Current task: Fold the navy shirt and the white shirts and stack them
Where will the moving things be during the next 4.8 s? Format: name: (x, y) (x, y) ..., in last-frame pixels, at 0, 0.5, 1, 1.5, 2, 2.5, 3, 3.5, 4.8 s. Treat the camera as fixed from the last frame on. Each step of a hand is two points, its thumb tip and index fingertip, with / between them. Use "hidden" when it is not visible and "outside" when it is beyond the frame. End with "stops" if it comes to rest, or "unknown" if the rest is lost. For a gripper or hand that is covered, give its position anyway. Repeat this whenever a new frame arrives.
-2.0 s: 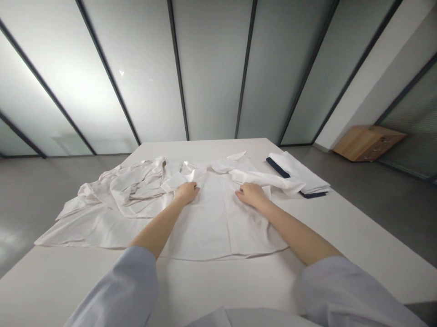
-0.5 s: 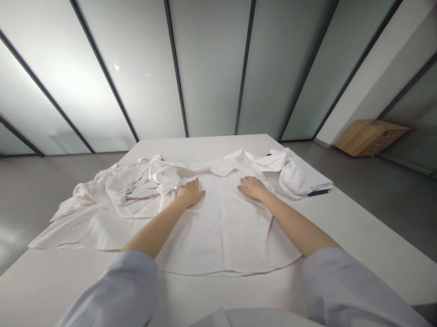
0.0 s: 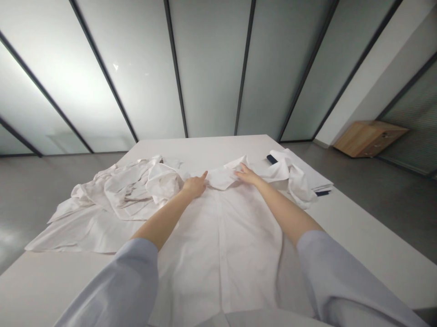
white shirt: (220, 225) (219, 218) (219, 216) (220, 201) stops
left hand: (204, 186)/(205, 174) (201, 166)/(199, 155) (214, 188)/(208, 182) (206, 188)/(203, 183) (208, 191)/(195, 176) (209, 189)/(207, 181) (209, 190)/(207, 182) (209, 190)/(206, 182) (213, 190)/(209, 195)
right hand: (235, 173)/(237, 164) (238, 153)/(236, 148) (220, 193)/(225, 183) (228, 179)/(229, 173) (230, 186)/(233, 178) (232, 187)/(234, 181) (290, 161)/(289, 157) (254, 167)/(254, 161) (227, 190)/(224, 190)

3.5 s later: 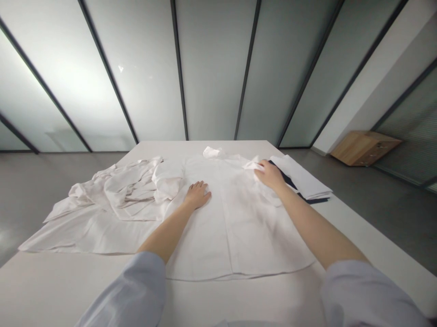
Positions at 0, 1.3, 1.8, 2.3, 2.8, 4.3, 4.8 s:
white shirt: (224, 203) (223, 204) (222, 204) (221, 205) (222, 204) (224, 207) (222, 213)
left hand: (209, 193)/(207, 185) (214, 193)/(210, 198) (202, 186)/(207, 183) (199, 195)/(203, 194) (199, 201)/(208, 191) (197, 189)/(198, 183) (198, 202)/(197, 192)
right hand: (255, 171)/(255, 166) (227, 194)/(225, 194) (241, 184)/(238, 186) (236, 194)/(235, 185) (248, 184)/(247, 178) (263, 173)/(263, 172) (250, 177)/(253, 175)

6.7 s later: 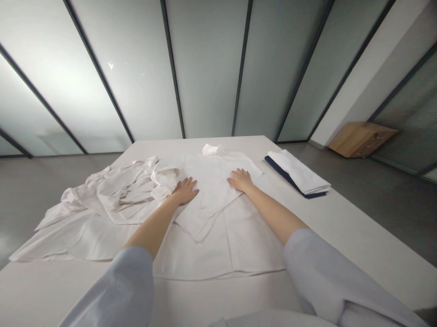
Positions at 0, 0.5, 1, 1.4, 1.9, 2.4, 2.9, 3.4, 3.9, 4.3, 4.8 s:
left hand: (197, 190)/(196, 182) (197, 192)/(198, 188) (197, 194)/(198, 190) (196, 190)/(197, 186) (166, 176)/(155, 167) (172, 177)/(178, 172) (185, 181)/(185, 176) (180, 176)/(178, 168) (198, 192)/(200, 185) (195, 193)/(201, 186) (187, 186)/(195, 177)
right hand: (228, 179)/(232, 174) (230, 194)/(232, 186) (231, 194)/(233, 186) (231, 194)/(232, 186) (231, 195)/(232, 186) (231, 195)/(232, 186) (232, 195)/(233, 187) (233, 194)/(233, 186) (242, 181)/(238, 186) (236, 193)/(233, 190) (243, 178)/(241, 176)

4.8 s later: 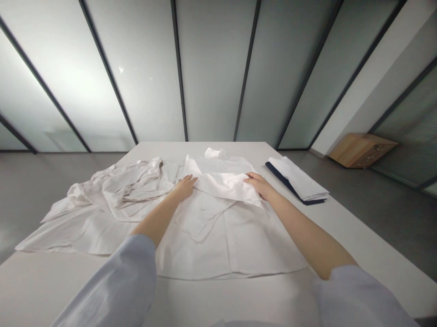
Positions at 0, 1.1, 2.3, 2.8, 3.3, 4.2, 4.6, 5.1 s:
white shirt: (221, 204) (219, 206) (221, 219) (220, 230) (220, 244) stops
left hand: (188, 187)/(196, 179) (185, 186)/(189, 183) (200, 181)/(195, 172) (198, 189)/(191, 182) (204, 191)/(201, 183) unknown
right hand: (244, 181)/(242, 179) (261, 199)/(260, 194) (232, 190)/(235, 182) (233, 197)/(237, 187) (236, 189)/(235, 185) (229, 175)/(225, 173) (227, 179)/(226, 177) (233, 176)/(229, 176)

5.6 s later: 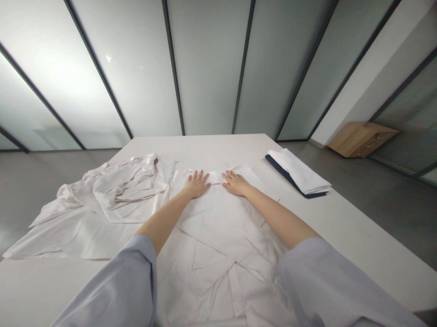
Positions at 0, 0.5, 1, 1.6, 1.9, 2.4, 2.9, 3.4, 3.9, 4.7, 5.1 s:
white shirt: (218, 239) (219, 236) (220, 220) (221, 200) (219, 190) (218, 184) (217, 186) (217, 182) (218, 181) (218, 177) (218, 175)
left hand: (210, 184)/(208, 174) (217, 191)/(209, 179) (223, 193)/(213, 180) (220, 190)/(211, 181) (217, 190)/(207, 180) (210, 190)/(205, 181) (200, 196)/(198, 198) (205, 201)/(198, 193) (212, 218)/(207, 203) (205, 205)/(207, 204) (187, 194)/(193, 187)
right hand: (222, 184)/(222, 175) (220, 183)/(222, 174) (221, 183)/(223, 175) (222, 183)/(224, 175) (222, 178)/(225, 171) (221, 194)/(225, 183) (235, 195)/(233, 194) (231, 200)/(230, 191) (228, 203)/(229, 202) (227, 208)/(219, 198) (248, 193)/(240, 183)

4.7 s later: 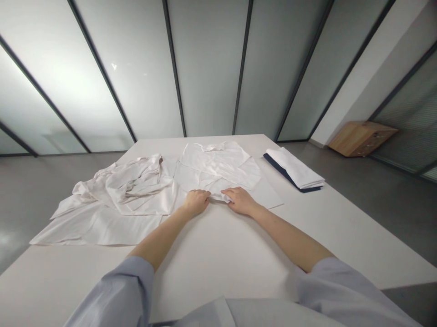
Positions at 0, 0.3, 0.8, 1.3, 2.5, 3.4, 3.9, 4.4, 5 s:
white shirt: (219, 174) (219, 173) (219, 172) (222, 188) (221, 201) (215, 189) (220, 191) (218, 191) (223, 190)
left hand: (207, 200)/(209, 199) (190, 190)/(196, 184) (187, 192)/(192, 187) (186, 199)/(192, 199) (183, 181)/(187, 182) (181, 167)/(179, 167) (214, 178)/(208, 171) (201, 176)/(188, 171) (209, 184)/(204, 182)
right hand: (228, 203)/(221, 194) (247, 188)/(240, 179) (249, 191)/(241, 184) (270, 192)/(260, 193) (257, 180)/(254, 182) (242, 162)/(242, 162) (216, 176)/(220, 169) (233, 171)/(239, 167) (241, 172)/(244, 170)

